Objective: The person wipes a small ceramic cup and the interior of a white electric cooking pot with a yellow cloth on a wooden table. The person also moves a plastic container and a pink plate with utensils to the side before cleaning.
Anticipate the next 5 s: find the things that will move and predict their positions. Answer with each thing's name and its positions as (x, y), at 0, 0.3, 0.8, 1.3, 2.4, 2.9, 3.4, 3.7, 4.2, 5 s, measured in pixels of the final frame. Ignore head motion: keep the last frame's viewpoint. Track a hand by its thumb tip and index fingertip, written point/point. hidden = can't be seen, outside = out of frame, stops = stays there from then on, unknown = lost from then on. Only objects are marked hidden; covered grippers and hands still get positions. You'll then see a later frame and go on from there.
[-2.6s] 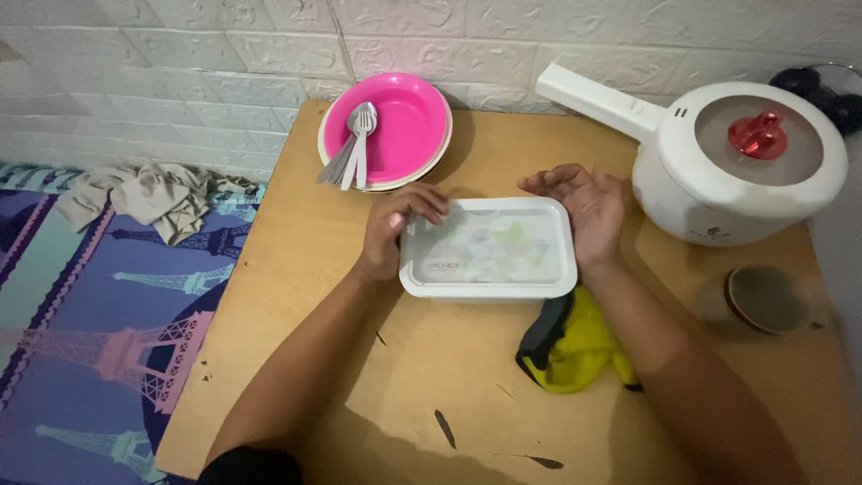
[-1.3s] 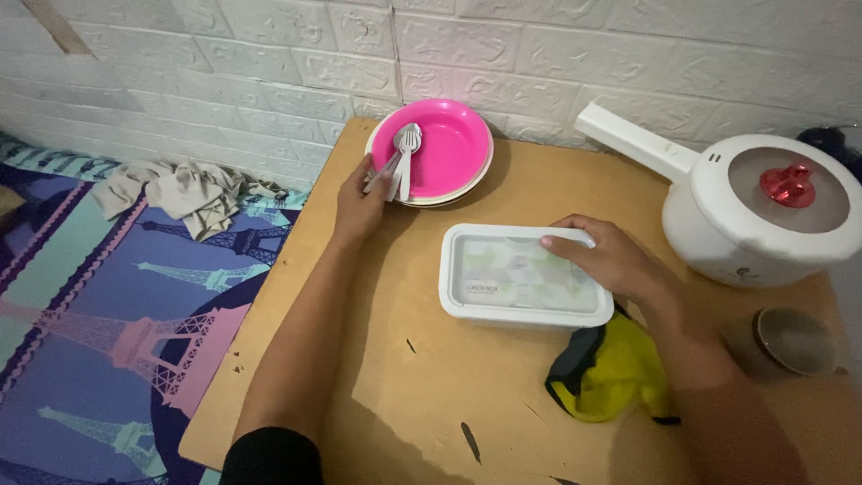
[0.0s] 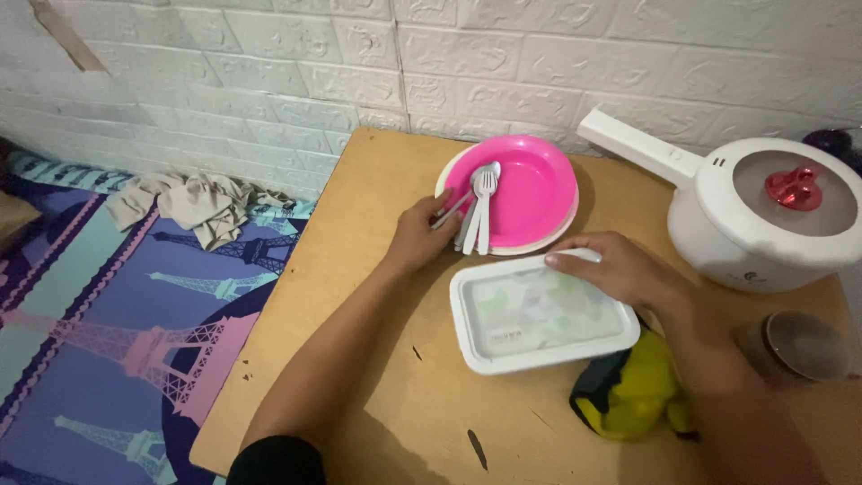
white lidded plastic container: (541, 313) (540, 327) (586, 237) (476, 166) (413, 135) (421, 128) (431, 126) (434, 134) stops
pink plate stack with utensils: (509, 194) (526, 204) (495, 202) (495, 202) (546, 206) (545, 203) (546, 203) (545, 205) (523, 213) (396, 233)
left hand: (462, 220)/(453, 192) (476, 233)/(469, 206) (469, 196)/(468, 200) (401, 163)/(420, 177) (412, 179)/(363, 129) (439, 213)/(447, 169) (445, 221)/(443, 176) (447, 212)/(447, 177) (464, 232)/(458, 193) (366, 195)/(340, 186)
right hand: (553, 262)/(554, 263) (547, 270)/(548, 268) (649, 198)/(640, 202) (627, 199)/(617, 174) (584, 222)/(602, 188) (586, 221)/(604, 184) (584, 221)/(603, 186) (589, 215)/(615, 180) (582, 221)/(594, 190) (464, 276)/(463, 229)

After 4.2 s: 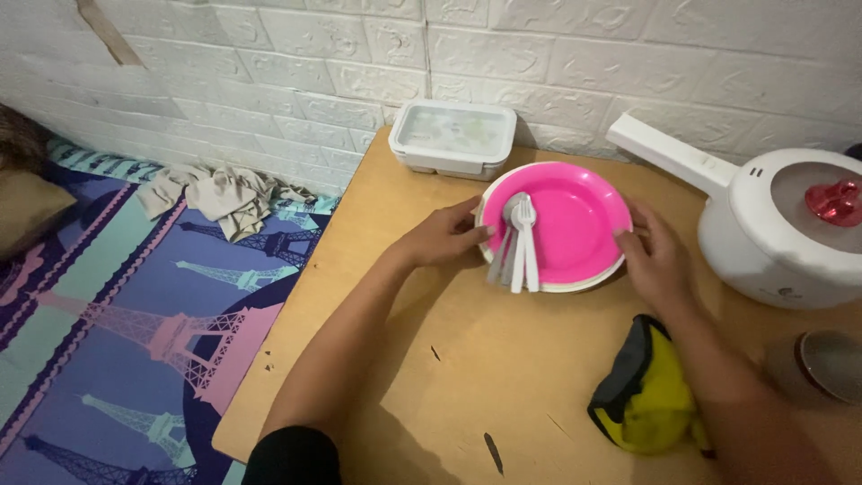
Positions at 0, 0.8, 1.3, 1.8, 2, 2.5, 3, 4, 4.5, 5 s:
pink plate stack with utensils: (555, 225) (425, 241) stops
white electric cooking pot: (800, 226) (800, 226) (800, 226) (800, 226) (800, 226) (779, 248) (765, 249) (739, 279) (665, 240) (611, 192)
yellow and dark grey cloth: (646, 393) (646, 393) (646, 393) (634, 398) (628, 397) (643, 419) (652, 415) (655, 423) (646, 419) (648, 418)
left hand: (496, 243)/(489, 203) (397, 204)/(368, 193) (396, 189)/(368, 162) (613, 362)/(629, 318) (654, 325)/(686, 283) (678, 213)/(717, 178) (641, 240)/(652, 215) (704, 329)/(689, 262) (671, 317)/(702, 209) (700, 315)/(779, 244)
right hand: (615, 234)/(627, 204) (494, 287)/(492, 239) (507, 328)/(499, 273) (645, 418)/(628, 365) (648, 413)/(634, 364) (675, 442)/(649, 389) (688, 436)/(664, 383) (682, 431)/(672, 396) (682, 431)/(656, 383) (681, 432)/(662, 390)

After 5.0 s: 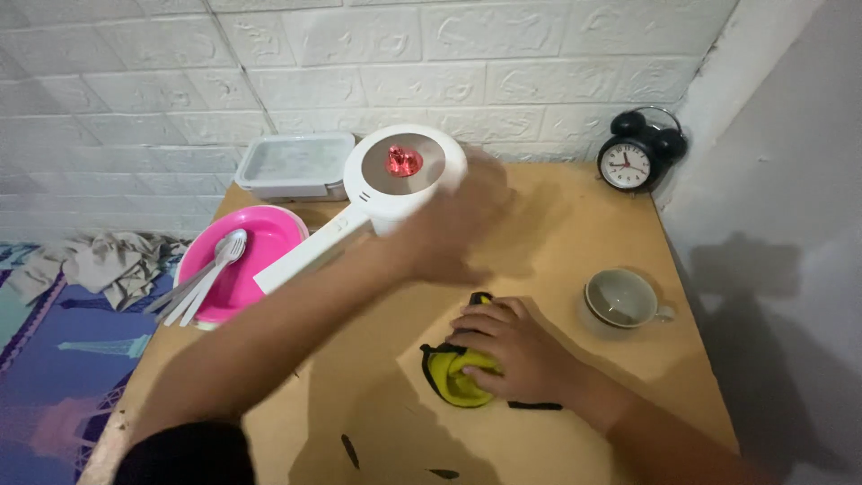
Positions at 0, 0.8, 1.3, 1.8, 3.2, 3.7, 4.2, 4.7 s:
small beige ceramic cup: (618, 302) (456, 238) (426, 294) (419, 307) (403, 318) (404, 338) (408, 335) (391, 310)
yellow and dark grey cloth: (463, 370) (483, 339) (527, 299) (490, 238) (423, 276) (427, 284) (443, 279) (418, 282)
left hand: (481, 271)/(512, 198) (486, 277)/(462, 200) (430, 335)/(413, 251) (412, 345)/(408, 271) (418, 353)/(397, 257) (423, 354)/(416, 289) (423, 357)/(409, 282) (421, 350)/(390, 258)
right hand: (469, 375)/(454, 343) (483, 333)/(480, 314) (533, 274)/(516, 263) (510, 226)/(500, 204) (399, 365)/(397, 322) (389, 370)/(417, 364) (399, 370)/(424, 353) (396, 357)/(390, 297)

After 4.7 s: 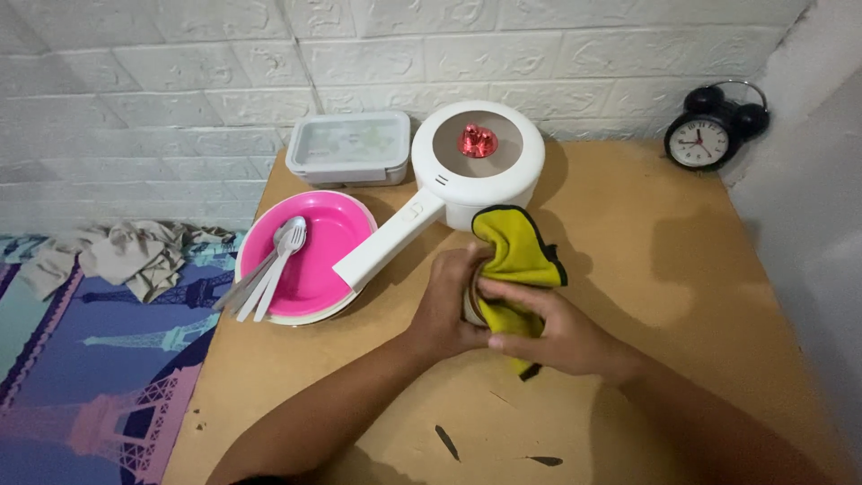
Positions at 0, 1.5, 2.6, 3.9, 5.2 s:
small beige ceramic cup: (475, 298) (491, 289) (487, 323) (477, 278) (465, 307)
yellow and dark grey cloth: (516, 269) (534, 240) (521, 278) (565, 238) (492, 272)
left hand: (522, 339)/(489, 245) (508, 324)/(463, 232) (503, 361)/(504, 254) (501, 313)/(444, 218) (504, 359)/(461, 240)
right hand: (496, 347)/(479, 285) (592, 231)/(560, 225) (501, 373)/(508, 346) (600, 243)/(579, 232) (483, 339)/(467, 281)

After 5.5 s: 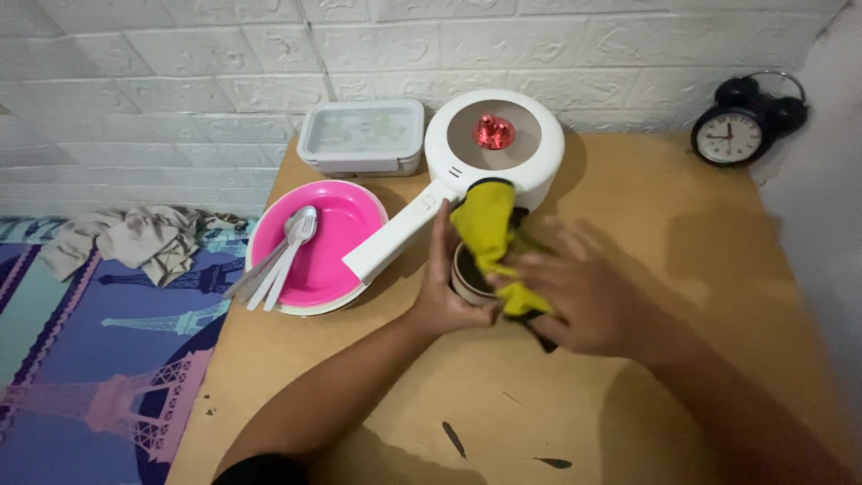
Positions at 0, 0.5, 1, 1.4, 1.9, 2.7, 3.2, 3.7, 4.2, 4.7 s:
small beige ceramic cup: (471, 276) (472, 284) (503, 281) (475, 278) hidden hidden (489, 308) (484, 301) (496, 315) (508, 335)
yellow and dark grey cloth: (498, 249) (498, 263) (618, 229) (511, 269) (514, 300) (519, 323) (519, 312) (517, 304) (539, 293) (558, 312)
left hand: (513, 307)/(437, 201) (511, 310)/(454, 202) (514, 319)/(483, 228) (511, 318)/(490, 243) (510, 311)/(515, 289) (503, 321)/(519, 294) (515, 338)/(510, 274) (511, 334)/(500, 269) (509, 342)/(525, 286) (509, 367)/(531, 319)
right hand: (524, 313)/(512, 280) (525, 334)/(497, 299) (720, 184)/(688, 175) (504, 342)/(494, 288) (494, 359)/(504, 331) (508, 357)/(510, 346) (510, 350)/(534, 368) (495, 377)/(492, 329) (508, 378)/(515, 337) (587, 361)/(582, 371)

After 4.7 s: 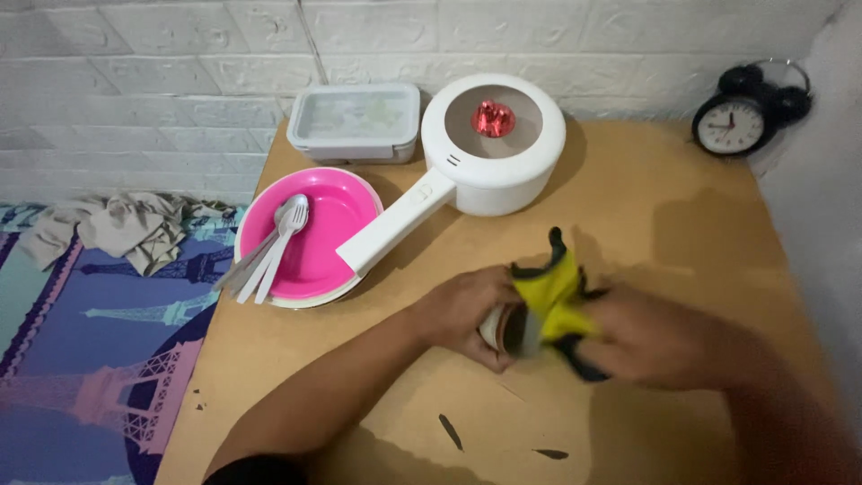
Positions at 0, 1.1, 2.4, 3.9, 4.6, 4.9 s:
small beige ceramic cup: (504, 329) (477, 289) (483, 298) (487, 294) (488, 286) (477, 281)
yellow and dark grey cloth: (555, 304) (512, 270) (518, 253) (542, 267) (533, 265) (527, 268)
left hand: (506, 361)/(528, 311) (500, 323)/(498, 255) (509, 339)/(499, 266) (518, 314)/(500, 248) (511, 328)/(485, 249) (508, 304)/(497, 251)
right hand: (585, 354)/(579, 364) (497, 333)/(514, 322) (503, 338)/(507, 319) (537, 279)/(529, 275) (518, 287)/(490, 245) (498, 339)/(476, 302)

